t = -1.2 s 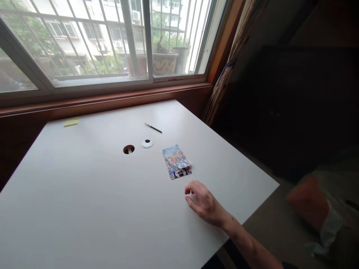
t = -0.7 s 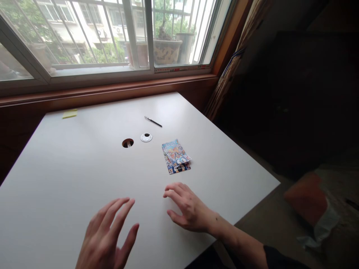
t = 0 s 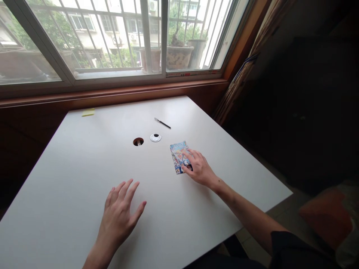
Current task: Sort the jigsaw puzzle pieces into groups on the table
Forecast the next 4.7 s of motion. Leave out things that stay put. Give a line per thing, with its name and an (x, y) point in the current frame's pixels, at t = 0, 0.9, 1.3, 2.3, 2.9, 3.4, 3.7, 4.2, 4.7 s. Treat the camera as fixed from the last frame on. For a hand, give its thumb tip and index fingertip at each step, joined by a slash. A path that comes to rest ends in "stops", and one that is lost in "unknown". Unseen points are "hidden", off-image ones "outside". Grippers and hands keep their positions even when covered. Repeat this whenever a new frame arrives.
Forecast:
colorful reference picture card: (182, 154) (197, 153) stops
bunch of jigsaw puzzle pieces: (181, 166) (173, 168) (159, 179) (132, 179) (132, 182) (131, 184) (129, 186) (123, 194) (119, 192)
left hand: (141, 200)/(140, 182) (179, 172)/(173, 151) (158, 170)/(158, 163) (129, 171)/(130, 162) (135, 192)/(133, 176) (132, 190)/(130, 185) (132, 191)/(133, 186) (117, 206)/(118, 184) (123, 194)/(124, 188)
right hand: (184, 165)/(184, 153) (206, 162)/(198, 148) (162, 179)/(164, 168) (143, 177)/(140, 174) (138, 185)/(135, 178) (134, 187)/(133, 183) (134, 187)/(133, 185) (146, 212)/(137, 193) (127, 188)/(122, 191)

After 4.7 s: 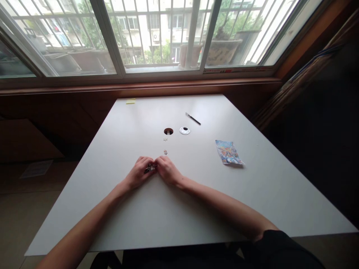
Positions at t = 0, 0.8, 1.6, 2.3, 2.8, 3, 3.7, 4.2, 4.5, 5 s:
colorful reference picture card: (228, 152) (228, 152) (228, 152) (209, 151) (183, 156) (180, 156) (143, 148) (143, 148) (143, 148) (158, 143)
bunch of jigsaw puzzle pieces: (151, 167) (133, 170) (133, 166) (133, 165) (126, 165) stops
left hand: (155, 168)/(156, 165) (142, 182)/(137, 157) (143, 167)/(141, 161) (133, 158)/(135, 158) (120, 160)/(129, 155) (116, 160)/(126, 153) (133, 166)/(137, 159) (179, 191)/(178, 168) (170, 178)/(171, 163) (159, 154)/(164, 146)
right hand: (158, 166)/(154, 167) (143, 174)/(137, 159) (207, 152)/(208, 146) (206, 155)/(210, 148) (182, 155)/(180, 148) (179, 158)/(177, 152) (162, 162)/(164, 150) (187, 187)/(186, 167) (189, 184)/(187, 166) (185, 161)/(183, 160)

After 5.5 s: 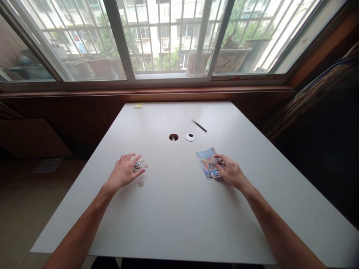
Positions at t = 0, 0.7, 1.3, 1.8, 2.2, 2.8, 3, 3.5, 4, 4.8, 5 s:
bright blue puzzle piece: hidden hidden hidden hidden hidden hidden hidden (168, 183) (171, 184) (158, 188) (158, 188)
left hand: (145, 169)/(144, 157) (132, 161)/(132, 161) (133, 159)/(132, 157) (136, 161)/(135, 163) (135, 162)/(134, 162) (132, 158)/(132, 163) (133, 158)/(132, 162) (169, 180)/(167, 183) (170, 185)/(172, 183) (140, 186)/(142, 184) (141, 183)/(142, 183)
right hand: (216, 164)/(214, 158) (223, 166)/(222, 161) (220, 167)/(221, 162) (221, 167)/(221, 163) (221, 167)/(221, 163) (221, 167)/(221, 163) (221, 167)/(221, 163) (221, 167)/(221, 163) (221, 166)/(220, 163) (209, 170)/(206, 169) (205, 176)/(201, 175)

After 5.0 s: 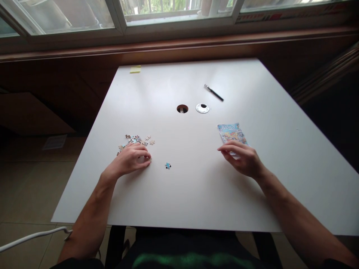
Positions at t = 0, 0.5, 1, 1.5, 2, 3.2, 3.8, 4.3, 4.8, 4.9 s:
teal puzzle piece: hidden (203, 186) (219, 155) (220, 148) (220, 147) hidden hidden hidden hidden hidden
pinkish red puzzle piece: hidden hidden hidden hidden hidden hidden (154, 144) (156, 145) (159, 152) (159, 152)
left hand: (149, 161)/(149, 161) (192, 188)/(197, 189) (175, 170)/(178, 171) (163, 158)/(167, 159) (169, 169)/(171, 166) (153, 148)/(156, 145) (154, 147)/(155, 146) (154, 145)/(156, 143) (156, 149)/(158, 151) (155, 150)/(158, 153)
right hand: (225, 153)/(220, 151) (200, 193)/(197, 189) (214, 156)/(210, 156) (221, 146)/(216, 145) (221, 145)/(217, 145) stops

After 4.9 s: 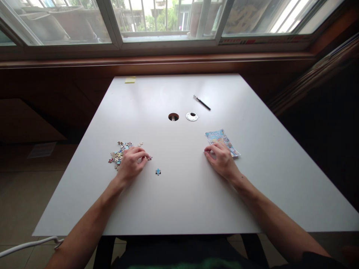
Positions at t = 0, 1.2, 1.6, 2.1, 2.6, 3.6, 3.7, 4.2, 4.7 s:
pinkish red puzzle piece: (150, 158) (172, 161) (191, 155) (201, 152) stops
dark patterned puzzle piece: hidden hidden hidden hidden hidden (149, 157) (149, 157) (151, 162) (156, 167)
left hand: (146, 156)/(149, 159) (158, 173)/(171, 165) (158, 172)/(170, 166) (157, 169)/(166, 166) (144, 153)/(146, 152) (146, 157)/(151, 156) (147, 159)/(152, 158) (150, 165)/(154, 164) (160, 174)/(159, 169)
right hand: (207, 152)/(206, 152) (184, 183)/(174, 169) (195, 165)/(189, 158) (205, 155)/(201, 152) stops

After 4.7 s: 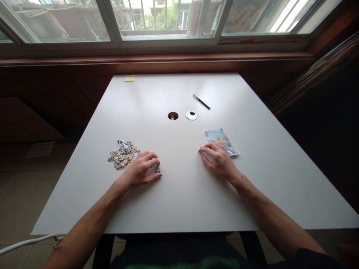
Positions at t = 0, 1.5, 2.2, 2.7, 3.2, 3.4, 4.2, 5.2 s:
dark multicolored puzzle piece: hidden hidden (126, 151) (169, 155) (173, 167) (189, 149) (203, 142) (204, 142)
left hand: (159, 172)/(158, 168) (128, 148)/(128, 149) (125, 150)/(125, 149) (166, 158)/(162, 152) (173, 170)/(169, 164) (166, 168)/(170, 164) (119, 141)/(121, 140) (141, 150)/(142, 150)
right hand: (203, 155)/(200, 152) (211, 152)/(208, 151) (208, 153)/(204, 153) (194, 158)/(192, 158) (176, 169)/(174, 163) (190, 150)/(187, 146) (205, 139)/(203, 140) (203, 140)/(200, 141)

